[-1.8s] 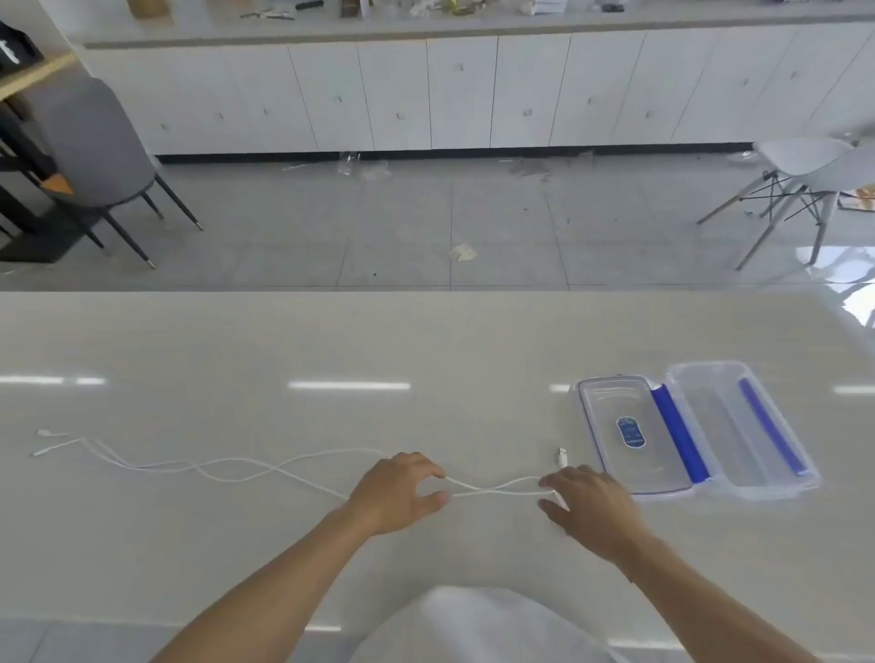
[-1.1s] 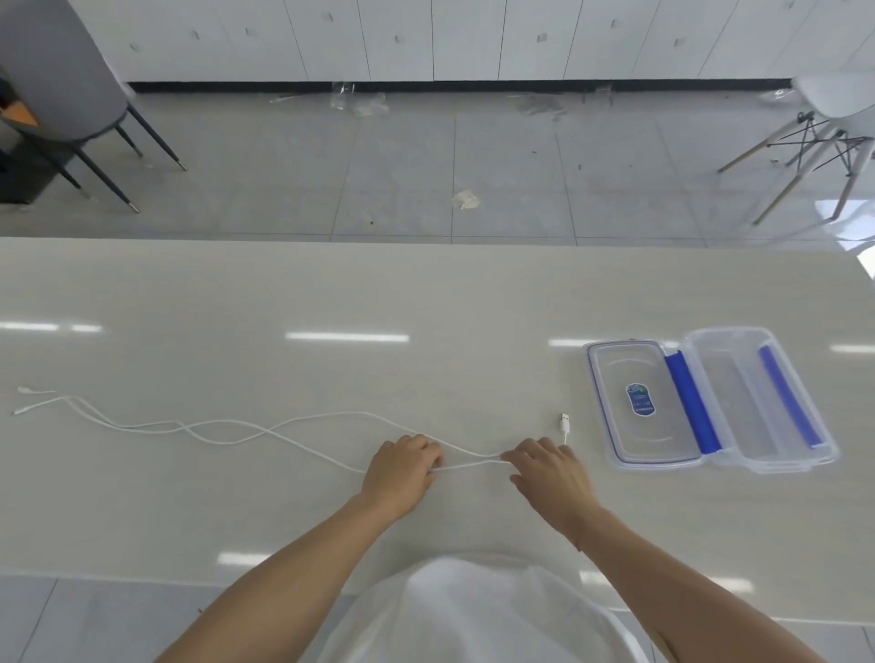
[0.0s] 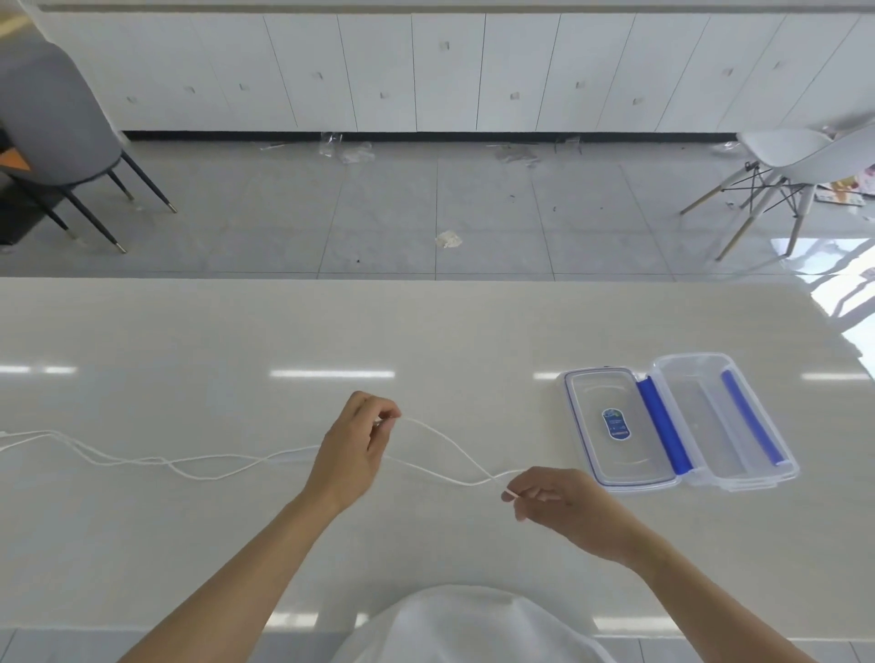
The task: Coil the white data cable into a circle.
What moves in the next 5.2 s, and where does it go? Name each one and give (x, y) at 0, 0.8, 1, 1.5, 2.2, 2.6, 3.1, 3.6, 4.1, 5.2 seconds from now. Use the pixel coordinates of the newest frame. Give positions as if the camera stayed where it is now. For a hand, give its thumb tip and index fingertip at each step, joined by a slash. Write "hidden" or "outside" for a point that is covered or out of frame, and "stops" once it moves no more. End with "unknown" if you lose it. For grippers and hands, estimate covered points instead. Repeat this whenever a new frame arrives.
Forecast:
white data cable: (294, 450) (459, 507) (491, 459) (323, 572) (475, 494) (494, 484) (510, 456) (520, 405) (498, 445) (516, 456)
left hand: (386, 418)/(397, 418) (452, 452)/(464, 451) (461, 476)/(482, 484) (495, 521)/(494, 508) (467, 472)/(467, 471) (462, 433)/(467, 434) (479, 444)/(492, 444) (496, 494)/(506, 490) (464, 459)/(457, 458) (495, 435)/(509, 447)
right hand: (522, 506)/(510, 503) (463, 567)/(444, 513) (482, 504)/(468, 442) (504, 454)/(504, 394) (485, 511)/(443, 477) (480, 510)/(447, 478) (488, 487)/(466, 443) (497, 427)/(496, 376) (486, 461)/(468, 429) (498, 471)/(473, 459)

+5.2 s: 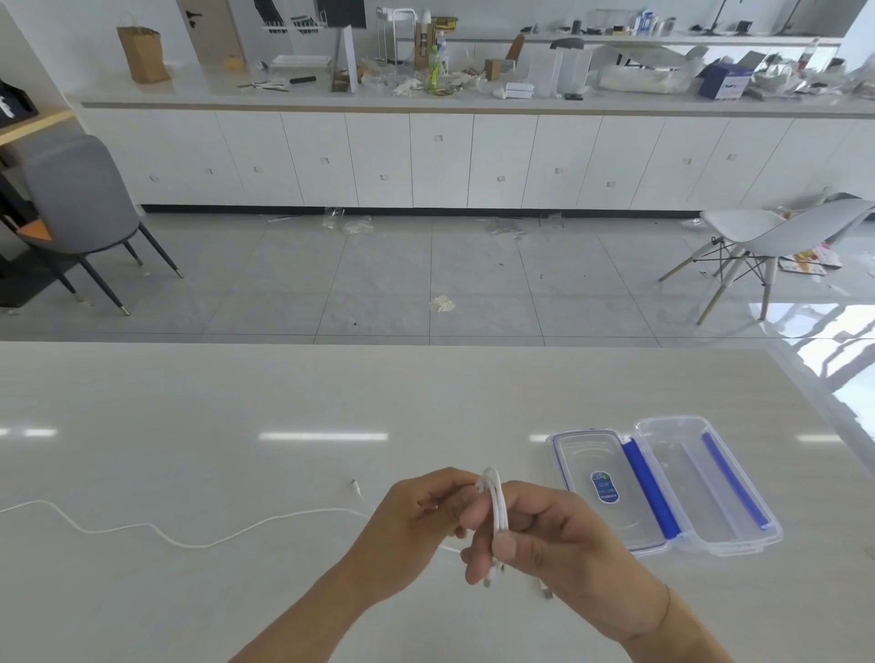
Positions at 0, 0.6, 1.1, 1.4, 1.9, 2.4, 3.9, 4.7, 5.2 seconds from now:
white data cable: (499, 513) (506, 456) (476, 498) (473, 520) (480, 513) (514, 463) (487, 500) (478, 511) (480, 510)
left hand: (482, 494)/(495, 506) (500, 548)/(503, 561) (461, 516)/(449, 513) (452, 487)/(447, 488) (459, 461)/(471, 468) (491, 510)/(505, 531) (449, 465)/(459, 463) (477, 493)/(487, 486) (477, 501)/(488, 498)
right hand: (484, 528)/(461, 517) (492, 464)/(480, 439) (469, 505)/(449, 504) (463, 531)/(450, 529) (469, 523)/(455, 527) (504, 462)/(481, 459) (476, 505)/(468, 520) (510, 478)/(513, 495) (511, 479)/(515, 501)

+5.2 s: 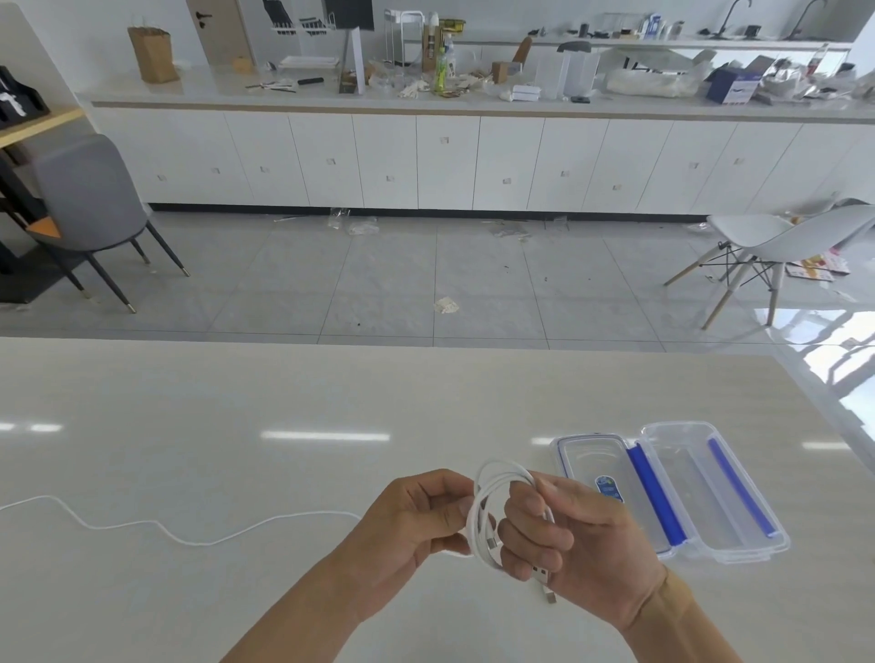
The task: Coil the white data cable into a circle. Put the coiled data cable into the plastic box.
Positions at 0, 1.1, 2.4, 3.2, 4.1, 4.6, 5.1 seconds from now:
white data cable: (487, 514) (480, 488) (514, 572) (598, 638) (607, 638) (577, 638) (577, 638)
left hand: (483, 504)/(494, 501) (488, 516)/(486, 498) (483, 589)/(483, 567) (562, 650)/(564, 633) (528, 624)/(532, 616) (484, 549)/(481, 532) (460, 540)/(464, 535)
right hand: (518, 483)/(522, 505) (507, 471)/(496, 499) (532, 576)/(529, 559) (613, 644)/(609, 627) (612, 619)/(608, 603) (544, 567)/(549, 545) (544, 569)/(533, 553)

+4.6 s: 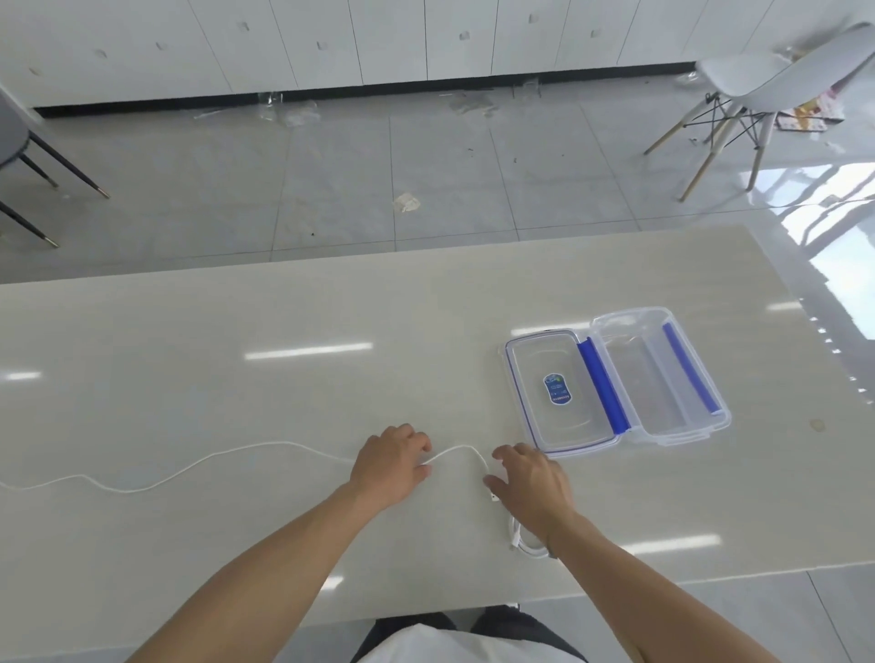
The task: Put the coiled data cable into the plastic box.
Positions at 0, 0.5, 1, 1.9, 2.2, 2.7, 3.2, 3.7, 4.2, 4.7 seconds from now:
white data cable: (232, 450) (231, 448) (222, 451) (233, 481) (409, 432) (377, 424) (388, 410) (418, 376) (421, 377) (410, 396)
left hand: (428, 459)/(427, 443) (404, 454)/(410, 448) (390, 439)/(392, 433) (362, 446)/(380, 445) (353, 448)/(353, 445) (311, 424)/(308, 421) (309, 387)/(321, 386) (366, 436)/(390, 442) (382, 460)/(391, 445) (352, 436)/(346, 429)
right hand: (488, 470)/(495, 448) (489, 471)/(480, 456) (419, 472)/(416, 454) (351, 400)/(357, 364) (380, 399)/(367, 368) (351, 437)/(326, 418) (331, 459)/(316, 431) (362, 415)/(344, 369) (375, 408)/(356, 362) (381, 425)/(355, 393)

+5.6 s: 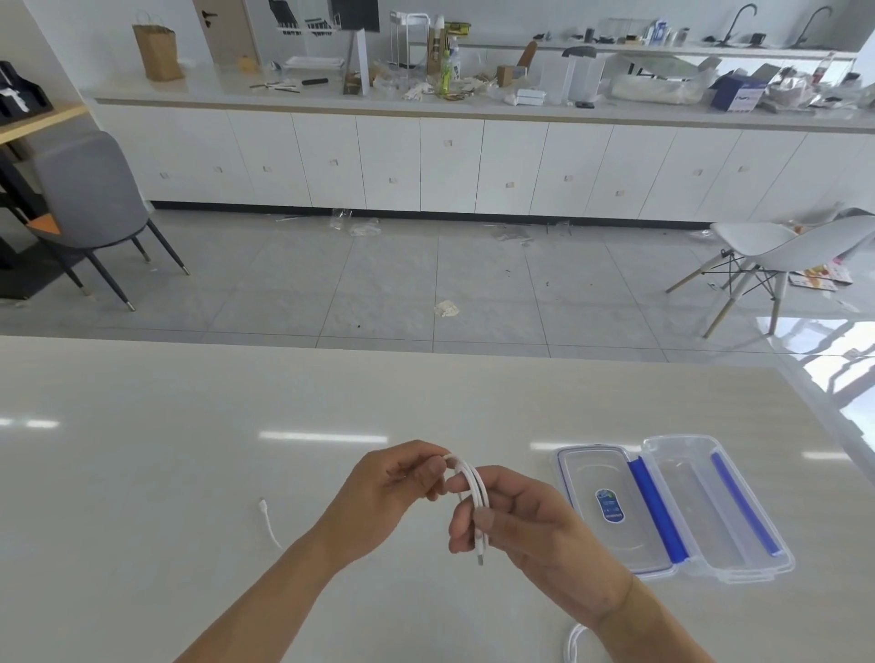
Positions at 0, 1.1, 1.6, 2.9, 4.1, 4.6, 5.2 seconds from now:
white data cable: (477, 492) (479, 487) (465, 509) (504, 472) (484, 512) (474, 519) (481, 485)
left hand: (444, 459)/(456, 467) (477, 537)/(462, 541) (447, 501)/(436, 494) (478, 549)/(501, 539) (473, 540)/(458, 530) (445, 492)/(442, 488) (458, 496)/(479, 519)
right hand: (473, 508)/(448, 484) (482, 513)/(458, 462) (461, 527)/(444, 511) (488, 486)/(484, 449) (474, 526)/(455, 506) (466, 529)/(455, 539) (488, 471)/(478, 489)

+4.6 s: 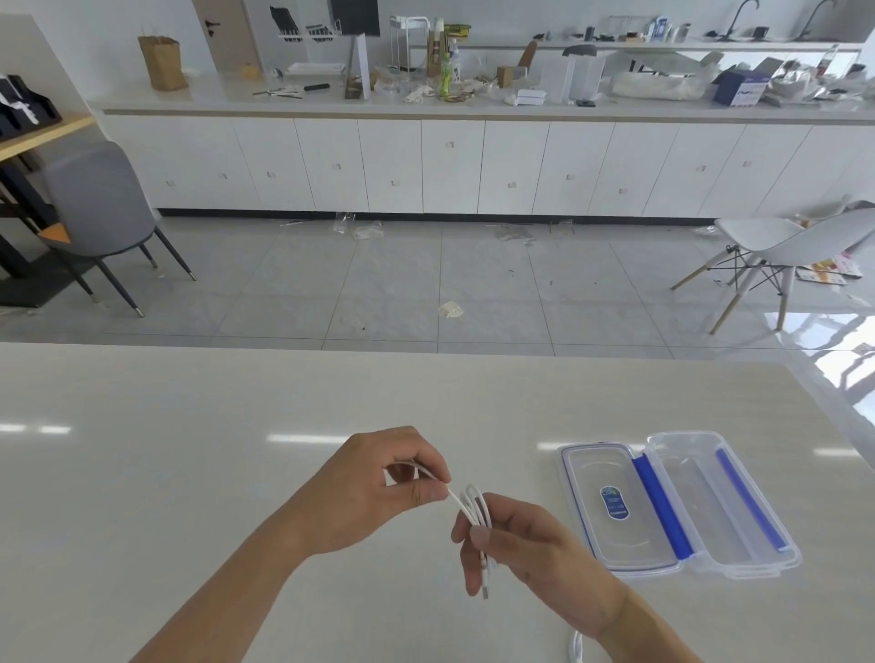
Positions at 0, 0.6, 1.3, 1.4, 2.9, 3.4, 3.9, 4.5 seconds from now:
white data cable: (476, 514) (483, 480) (499, 476) (501, 477) (510, 471) (484, 496) (478, 499) (488, 485)
left hand: (447, 487)/(444, 483) (461, 492)/(481, 514) (475, 491)/(491, 506) (473, 489)/(491, 514) (464, 514)/(470, 502) (483, 512)/(489, 493) (468, 500)/(478, 504) (487, 516)/(485, 507)
right hand: (468, 524)/(457, 534) (488, 467)/(479, 484) (513, 448)/(506, 474) (516, 448)/(511, 475) (530, 439)/(526, 461) (501, 455)/(500, 480) (494, 462)/(491, 490) (507, 456)/(497, 483)

